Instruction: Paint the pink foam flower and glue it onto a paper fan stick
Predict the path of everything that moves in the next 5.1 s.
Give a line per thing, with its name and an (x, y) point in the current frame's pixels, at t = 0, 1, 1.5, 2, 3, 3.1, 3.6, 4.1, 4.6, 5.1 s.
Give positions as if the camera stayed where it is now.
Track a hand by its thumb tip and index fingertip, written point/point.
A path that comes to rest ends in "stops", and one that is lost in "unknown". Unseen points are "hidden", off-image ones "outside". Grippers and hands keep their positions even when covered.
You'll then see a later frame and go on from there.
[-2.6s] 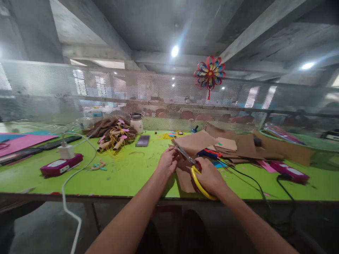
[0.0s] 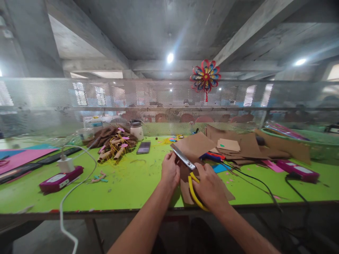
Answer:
scissors with yellow and red handles: (193, 169) (193, 170) (194, 170) (219, 150) (229, 149) (215, 161) (197, 175) (199, 175) (200, 176) (204, 178)
right hand: (194, 177)/(195, 166) (194, 177)/(195, 166) (196, 177)/(195, 169) (215, 159)/(214, 153) (228, 155)/(228, 149) (215, 166)/(215, 159) (197, 182)/(198, 174) (201, 184)/(200, 175) (202, 184)/(201, 175) (204, 186)/(204, 176)

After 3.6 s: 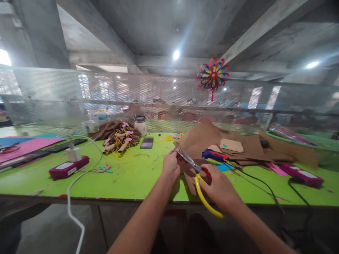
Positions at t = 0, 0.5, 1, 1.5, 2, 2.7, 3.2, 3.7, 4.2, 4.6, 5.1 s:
scissors with yellow and red handles: (200, 171) (202, 171) (204, 172) (208, 174) (208, 173) (209, 174) (209, 172) (207, 172) (207, 174) (220, 162) (214, 151)
pleated brown paper strip: (196, 142) (195, 142) (197, 142) (197, 141) (198, 142) (199, 142) (200, 142) (200, 141) (200, 144) (201, 147) (226, 181)
left hand: (180, 150)/(179, 149) (182, 149)/(180, 150) (183, 150)/(181, 151) (182, 149)/(182, 150) (184, 148)/(183, 151) (184, 148)/(184, 152) (185, 148)/(184, 152) (184, 148)/(183, 151) (183, 148)/(182, 152) (185, 147)/(183, 151) (192, 153)/(191, 149)
right hand: (200, 178)/(200, 170) (204, 180)/(203, 172) (204, 180)/(204, 172) (207, 182)/(207, 173) (210, 184)/(208, 173) (211, 186)/(209, 174) (209, 182)/(208, 171) (208, 182)/(205, 172) (206, 181)/(205, 174) (216, 173)/(217, 162) unknown

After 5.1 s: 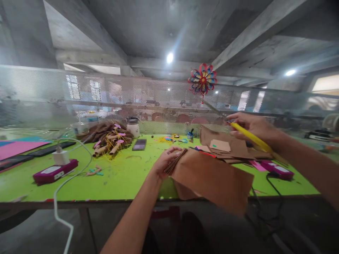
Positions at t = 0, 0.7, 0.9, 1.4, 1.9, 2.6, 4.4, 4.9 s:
scissors with yellow and red handles: (201, 152) (196, 140) (206, 152) (199, 161) (234, 159) (237, 161) stops
pleated brown paper strip: (211, 178) (223, 190) (210, 185) (203, 206) (191, 210) (188, 211) (181, 169) (184, 205)
left hand: (181, 154)/(181, 150) (185, 157)/(185, 155) (187, 160)/(186, 157) (184, 164)/(186, 160) (186, 167)/(189, 166) (184, 167)/(185, 165) (182, 163)/(183, 161) (182, 166)/(181, 169)

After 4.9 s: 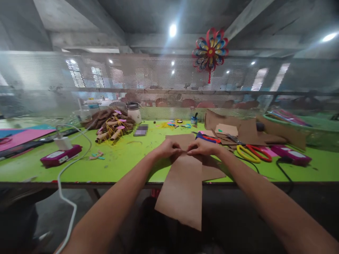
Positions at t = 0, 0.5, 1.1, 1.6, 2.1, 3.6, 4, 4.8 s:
pleated brown paper strip: (182, 188) (191, 187) (191, 188) (192, 186) (190, 187) (190, 187) (202, 191) (193, 190)
right hand: (188, 155)/(187, 155) (189, 155)/(188, 157) (190, 156)/(190, 157) (193, 155)/(191, 158) (197, 154)/(192, 159) (196, 158)/(195, 159) (197, 156)/(194, 156) (189, 152)/(191, 155)

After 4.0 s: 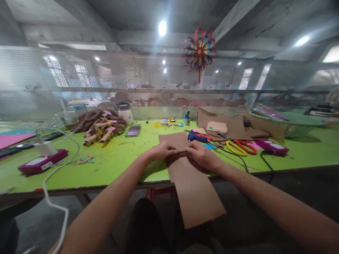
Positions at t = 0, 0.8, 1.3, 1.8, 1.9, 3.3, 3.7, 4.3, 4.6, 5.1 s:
pleated brown paper strip: (195, 187) (187, 187) (189, 183) (188, 182) (188, 182) (191, 183) (193, 182) (193, 178) (194, 179) (193, 182)
left hand: (180, 152)/(176, 157) (177, 154)/(177, 153) (177, 151)/(178, 154) (179, 150)/(182, 147) (179, 149)/(182, 148) (177, 151)/(173, 159) (175, 150)/(173, 155) stops
right hand: (189, 153)/(187, 154) (181, 150)/(183, 153) (184, 150)/(183, 149) (186, 147)/(185, 148) (186, 147)/(184, 148) (187, 145)/(187, 149) (190, 143)/(190, 146) (191, 142)/(191, 145) (191, 142)/(191, 145) (188, 144)/(189, 148)

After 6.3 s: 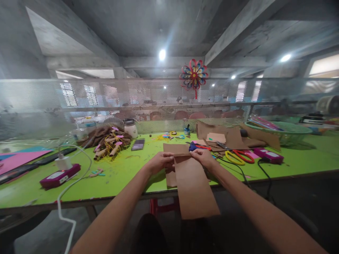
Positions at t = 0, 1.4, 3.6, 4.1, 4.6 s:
pleated brown paper strip: (194, 185) (195, 185) hidden (183, 186) (186, 187)

